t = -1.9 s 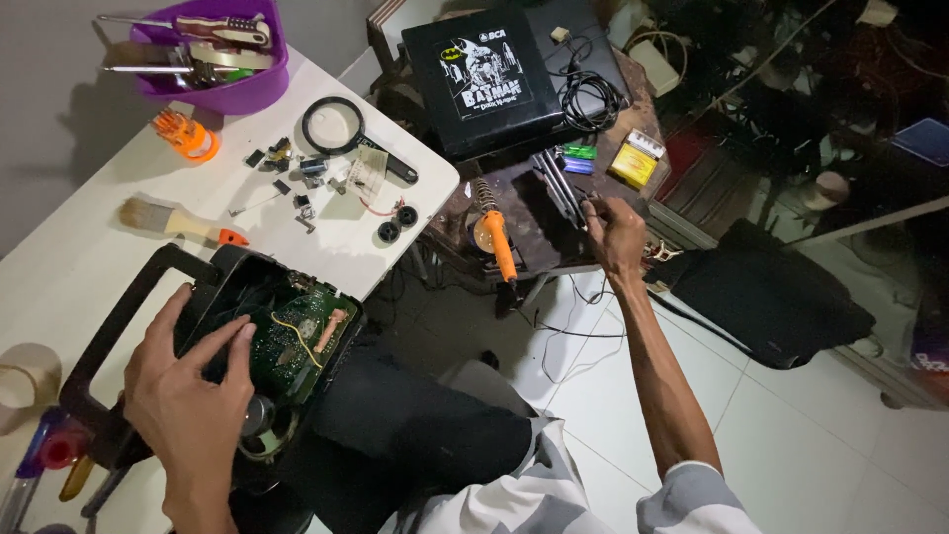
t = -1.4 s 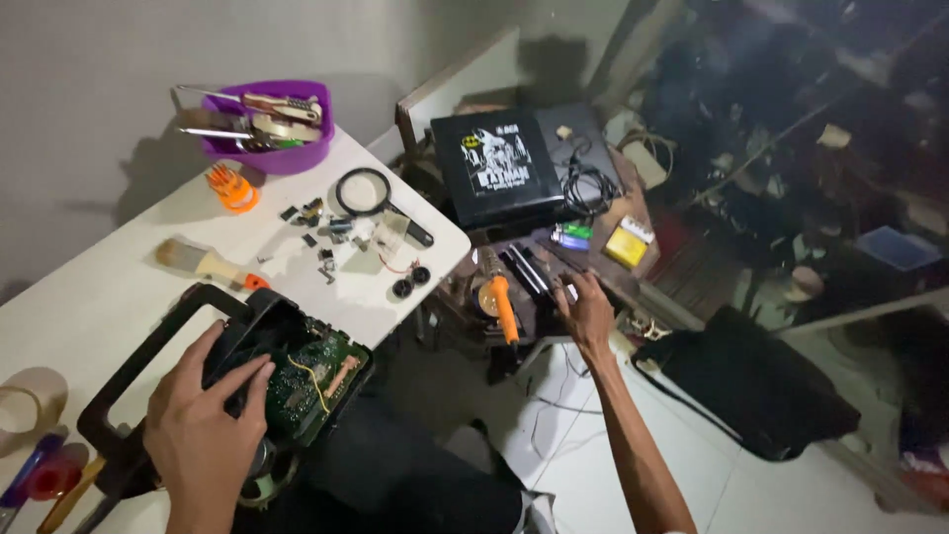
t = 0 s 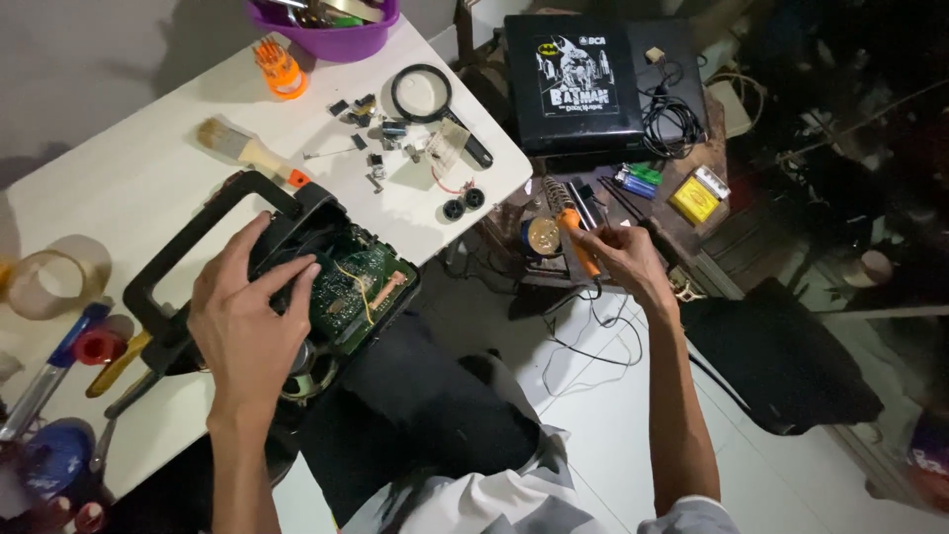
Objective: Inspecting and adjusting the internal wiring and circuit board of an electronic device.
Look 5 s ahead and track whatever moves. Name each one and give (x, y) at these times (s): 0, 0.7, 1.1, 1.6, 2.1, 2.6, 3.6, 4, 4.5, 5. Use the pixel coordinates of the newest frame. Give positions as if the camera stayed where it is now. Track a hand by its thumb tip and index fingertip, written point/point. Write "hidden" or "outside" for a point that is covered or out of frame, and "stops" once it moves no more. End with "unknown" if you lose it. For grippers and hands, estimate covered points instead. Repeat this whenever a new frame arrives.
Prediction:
black portable radio with handle: (297, 297) (293, 294) (293, 295) (288, 292) (289, 289) (291, 287) (277, 297) stops
thin metal tweezers: (605, 223) (588, 203) (470, 193) (478, 176) (460, 175) (445, 177) (336, 244) (325, 242) (318, 241) (313, 249)
short red wire: (445, 184) (445, 184) (445, 184) (445, 184) (445, 184) (433, 179) (357, 213) (342, 217) (331, 218) (329, 228)
left hand: (312, 266)/(311, 258) (313, 266)/(310, 264) (310, 264)/(307, 260) (309, 263)/(306, 261) (308, 261)/(304, 258) (311, 256)/(303, 262) (304, 250)/(307, 246) (302, 249)/(305, 242) (293, 249)/(296, 247) (283, 240)/(289, 243)
right hand: (576, 232)/(577, 252) (569, 213)/(567, 210) (465, 210)/(471, 188) (474, 190)/(479, 183) (461, 188)/(459, 181) (447, 190)/(448, 178) (334, 245)/(339, 248) (320, 254)/(320, 245) (312, 256)/(316, 244) (311, 259)/(314, 250)

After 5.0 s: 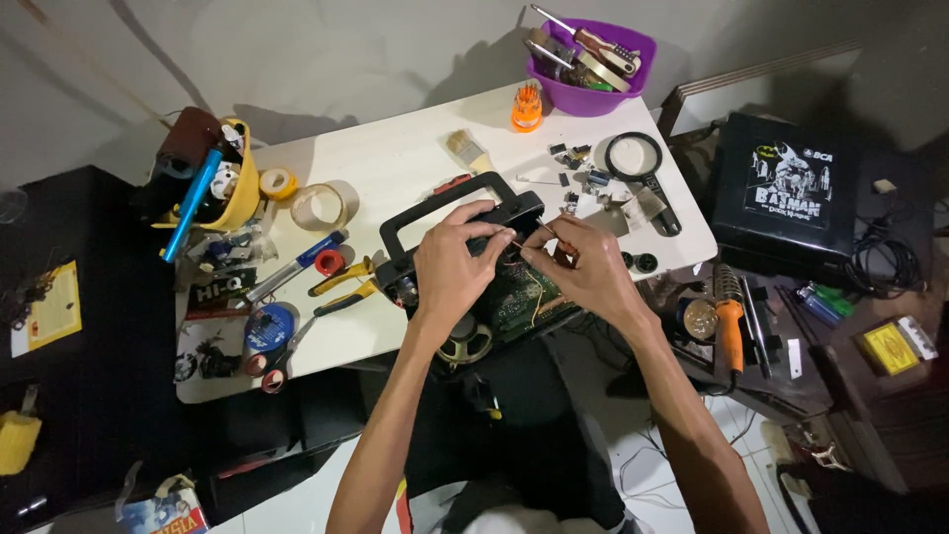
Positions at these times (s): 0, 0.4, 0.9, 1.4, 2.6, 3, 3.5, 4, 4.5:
thin metal tweezers: (528, 248) (527, 253) (567, 286) hidden (854, 304) (822, 271) (566, 254) (533, 245) (528, 239)
short red wire: (531, 237) (509, 263) (537, 283) (670, 332) hidden hidden hidden hidden hidden
right hand: (524, 254)/(527, 248) (519, 275)/(526, 270) (545, 294)/(564, 296) (745, 349)/(746, 345) (836, 306)/(842, 304) (793, 278)/(794, 272) (567, 265)/(566, 249) (514, 254)/(517, 245) (505, 249)/(508, 236)

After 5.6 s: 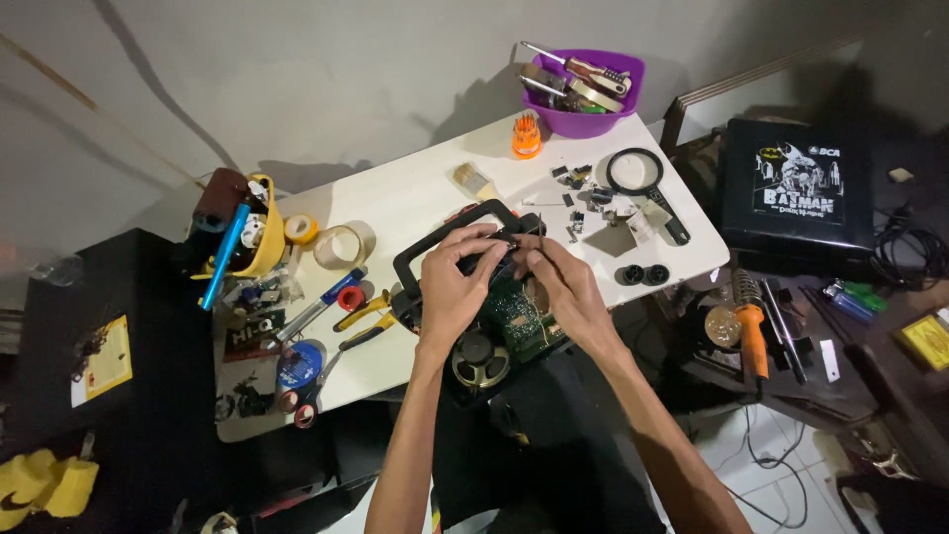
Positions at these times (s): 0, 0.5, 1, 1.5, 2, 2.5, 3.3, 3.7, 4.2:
thin metal tweezers: (522, 249) (517, 240) (511, 241) (506, 231) (500, 226) (509, 238) (523, 259) (526, 264) (580, 242)
right hand: (534, 254)/(513, 244) (532, 258)/(515, 226) (518, 261)/(501, 240) (518, 257)/(504, 235) (513, 253)/(498, 228) (523, 251)/(498, 233) (534, 272)/(523, 258) (541, 272)/(528, 263) (590, 258)/(571, 255)

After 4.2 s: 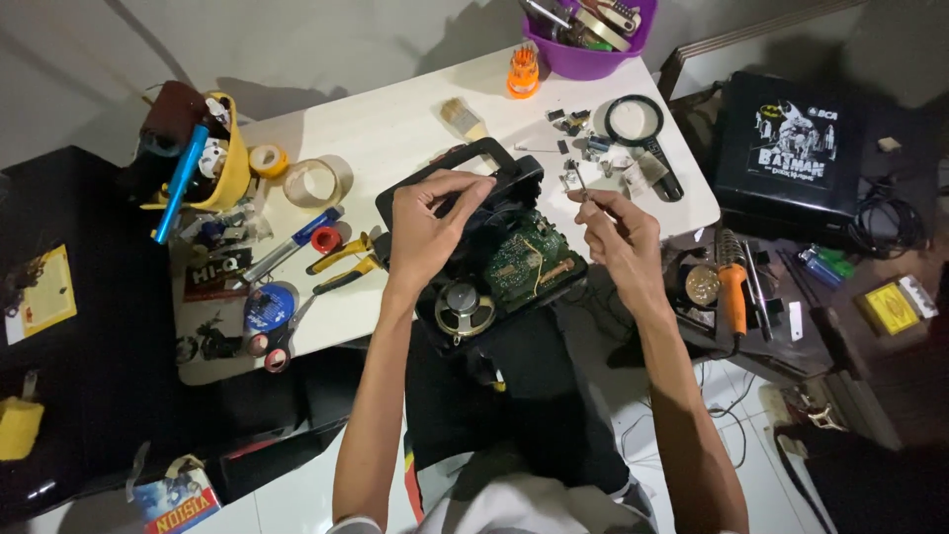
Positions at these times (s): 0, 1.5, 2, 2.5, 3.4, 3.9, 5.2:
black portable radio with handle: (482, 245) (462, 253) (476, 244) (475, 243) (477, 245) (471, 245) (460, 239)
thin metal tweezers: (581, 187) (526, 186) (525, 185) (524, 183) (522, 183) (576, 202) (582, 248)
left hand: (484, 181)/(494, 177) (382, 243)/(381, 236) (520, 196)/(511, 198) (530, 195)/(517, 195) (516, 190)/(516, 191) (505, 194)/(502, 192) (452, 133)/(456, 132)
right hand: (591, 204)/(570, 201) (533, 198)/(514, 174) (526, 203)/(513, 167) (529, 209)/(514, 172) (536, 206)/(516, 181) (556, 213)/(560, 201) (568, 261)/(566, 267)

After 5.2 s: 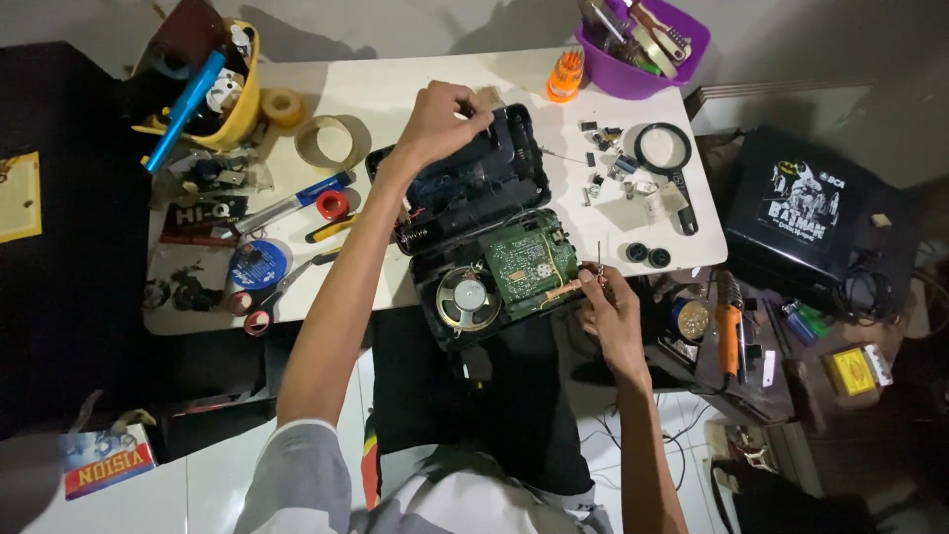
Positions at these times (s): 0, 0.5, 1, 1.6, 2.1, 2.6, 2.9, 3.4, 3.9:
thin metal tweezers: (599, 263) (603, 261) (619, 277) (586, 305) (579, 301) (576, 304) (574, 304) (582, 297) (604, 275)
left hand: (489, 119)/(493, 119) (488, 125)/(488, 125) (494, 239)/(495, 237) (536, 293)/(537, 285) (545, 300)/(545, 292) (545, 298)/(546, 293) (545, 304)/(546, 294) (546, 298)/(552, 289) (490, 310)/(489, 299)
right hand: (583, 272)/(579, 278) (587, 272)/(585, 281) (623, 297)/(604, 285) (601, 321)/(598, 305) (603, 312)/(597, 305) (601, 314)/(593, 308) (599, 316)/(591, 312) (608, 313)/(604, 299) (630, 285)/(626, 271)

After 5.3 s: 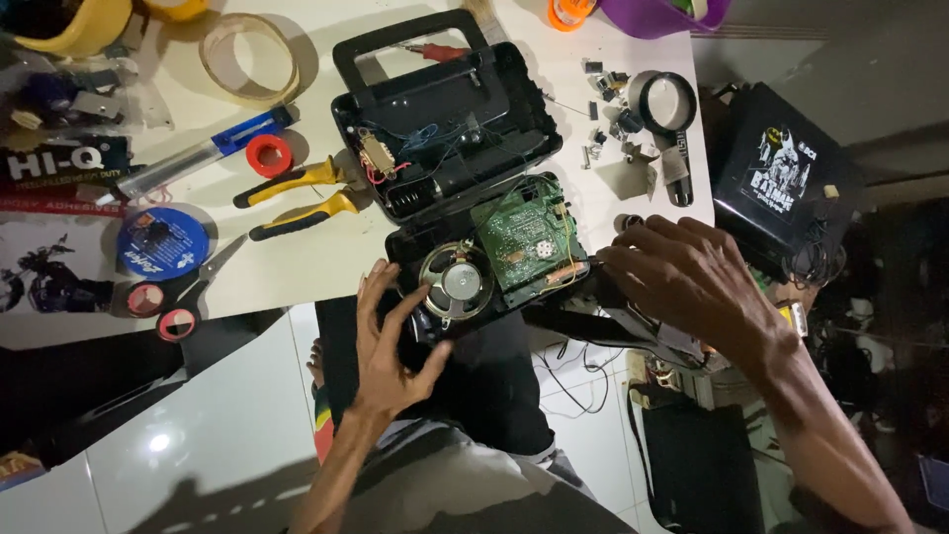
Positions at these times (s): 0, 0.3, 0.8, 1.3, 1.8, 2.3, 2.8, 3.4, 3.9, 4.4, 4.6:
left hand: (454, 338)/(430, 291) (506, 283)/(525, 270) (547, 264)/(565, 253) (528, 268)/(546, 256) (518, 282)/(536, 271) (525, 280)/(540, 270) (526, 277)/(541, 270) (533, 278)/(543, 268) (566, 263)/(547, 257) (551, 252)/(557, 260) (556, 252)/(561, 259)
right hand: (615, 269)/(616, 269) (610, 268)/(612, 269) (608, 265)/(613, 269) (606, 261)/(605, 251) (606, 263)/(602, 253) (610, 267)/(597, 252) (611, 270)/(599, 255) (610, 268)/(598, 255) (613, 261)/(606, 249) stops

